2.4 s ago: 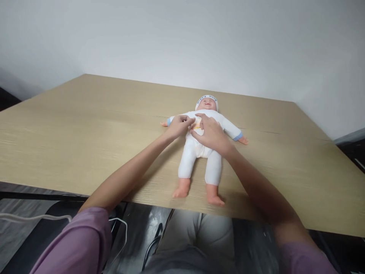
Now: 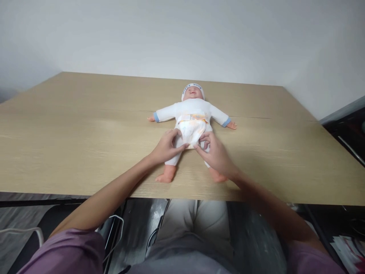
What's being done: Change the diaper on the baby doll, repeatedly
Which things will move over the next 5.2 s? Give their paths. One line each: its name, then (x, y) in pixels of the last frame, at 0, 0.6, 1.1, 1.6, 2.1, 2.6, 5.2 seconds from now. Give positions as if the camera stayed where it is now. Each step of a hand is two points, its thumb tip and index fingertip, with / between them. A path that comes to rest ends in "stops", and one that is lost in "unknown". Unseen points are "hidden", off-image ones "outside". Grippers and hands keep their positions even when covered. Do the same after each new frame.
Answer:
baby doll in white outfit: (192, 119) (192, 119) (192, 119) (192, 119) (192, 120) (230, 214) outside
white diaper with orange waistband: (192, 131) (191, 133) (191, 132) (192, 133) (192, 133) (268, 261) hidden
left hand: (189, 145)/(181, 141) (189, 139)/(183, 141) (187, 135)/(181, 141) (174, 137)/(173, 137) (174, 116)/(168, 110) (184, 223)/(172, 200) outside
right hand: (195, 146)/(199, 141) (197, 143)/(201, 145) (200, 139)/(203, 142) (216, 142)/(215, 141) (213, 117)/(216, 114) (246, 175)/(240, 161) unknown

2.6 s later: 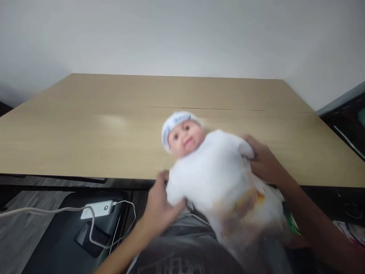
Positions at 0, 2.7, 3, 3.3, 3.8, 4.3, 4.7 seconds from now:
baby doll in white outfit: (220, 186) (202, 260) (199, 273) (195, 261) (194, 253) stops
white diaper with orange waistband: (251, 225) hidden hidden (215, 184) (214, 182) stops
left hand: (182, 198)/(172, 180) (247, 273)/(245, 250) outside/(242, 260) outside/(237, 272) outside/(235, 264) outside/(234, 263) outside/(238, 271)

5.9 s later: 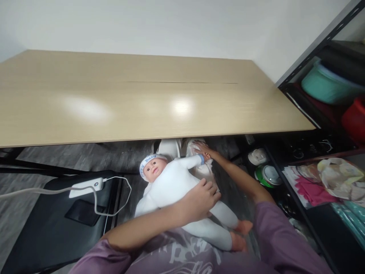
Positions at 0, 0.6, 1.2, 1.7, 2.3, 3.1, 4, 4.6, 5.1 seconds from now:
baby doll in white outfit: (179, 191) (179, 190) (180, 200) (185, 199) (177, 141) (171, 93) (167, 74) stops
left hand: (213, 213)/(215, 197) (213, 214)/(214, 197) (149, 209)/(142, 196) (156, 194)/(153, 174) (148, 136)/(141, 124) (150, 96)/(139, 94) (142, 80)/(135, 75) (132, 78)/(131, 78) (132, 77)/(132, 80)
right hand: (191, 150)/(192, 147) (201, 141)/(195, 142) (185, 170)/(182, 165) (206, 156)/(202, 151) (211, 130)/(210, 123) (196, 97)/(197, 91) (193, 80)/(197, 74) (202, 80)/(202, 78) (205, 82)/(203, 83)

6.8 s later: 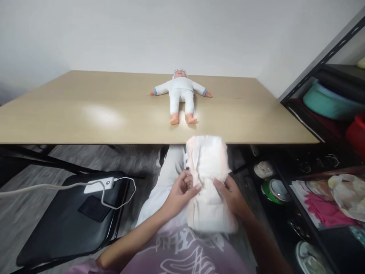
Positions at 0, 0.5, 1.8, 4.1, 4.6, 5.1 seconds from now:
baby doll in white outfit: (181, 91) (181, 91) (181, 91) (178, 74) (176, 81) (177, 87)
white diaper with orange waistband: (209, 183) (185, 151) (179, 138) hidden (173, 94) (173, 94)
left hand: (201, 184)/(194, 179) (182, 157)/(174, 150) (172, 118)/(186, 104) (184, 73)/(185, 70) (186, 93)/(188, 86) (164, 115)/(167, 109)
right hand: (211, 178)/(210, 176) (188, 148)/(187, 149) (175, 140)/(175, 130) unknown

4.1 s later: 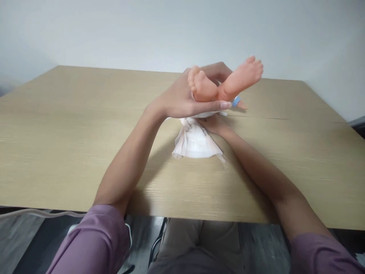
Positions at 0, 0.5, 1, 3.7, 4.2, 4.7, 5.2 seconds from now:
baby doll in white outfit: (210, 95) (207, 110) (200, 109) (205, 125) stops
white diaper with orange waistband: hidden (205, 157) (205, 157) (205, 132) (206, 139) (211, 141) (215, 143)
left hand: (234, 109)/(232, 93) (226, 142)/(228, 122) (176, 155)/(180, 143) (186, 110)/(183, 108) (222, 126)/(217, 119) (219, 130)/(216, 116) (217, 125)/(214, 108)

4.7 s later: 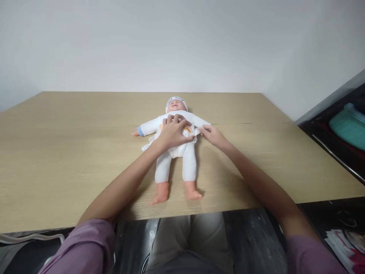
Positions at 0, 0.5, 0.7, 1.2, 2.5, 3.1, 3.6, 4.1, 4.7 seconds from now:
left hand: (194, 137)/(190, 126) (190, 133)/(186, 120) (169, 129)/(166, 122) (153, 143)/(145, 147) (163, 124)/(159, 127) (172, 159)/(169, 159) (173, 156)/(169, 157) (173, 157)/(167, 157) (171, 154)/(166, 150)
right hand: (198, 128)/(202, 135) (189, 136)/(186, 129) (188, 141)/(184, 129) (163, 131)/(164, 130) (169, 123)/(170, 114) (185, 160)/(186, 160) (181, 160)/(181, 158) (180, 163)/(180, 157) (186, 154)/(188, 153)

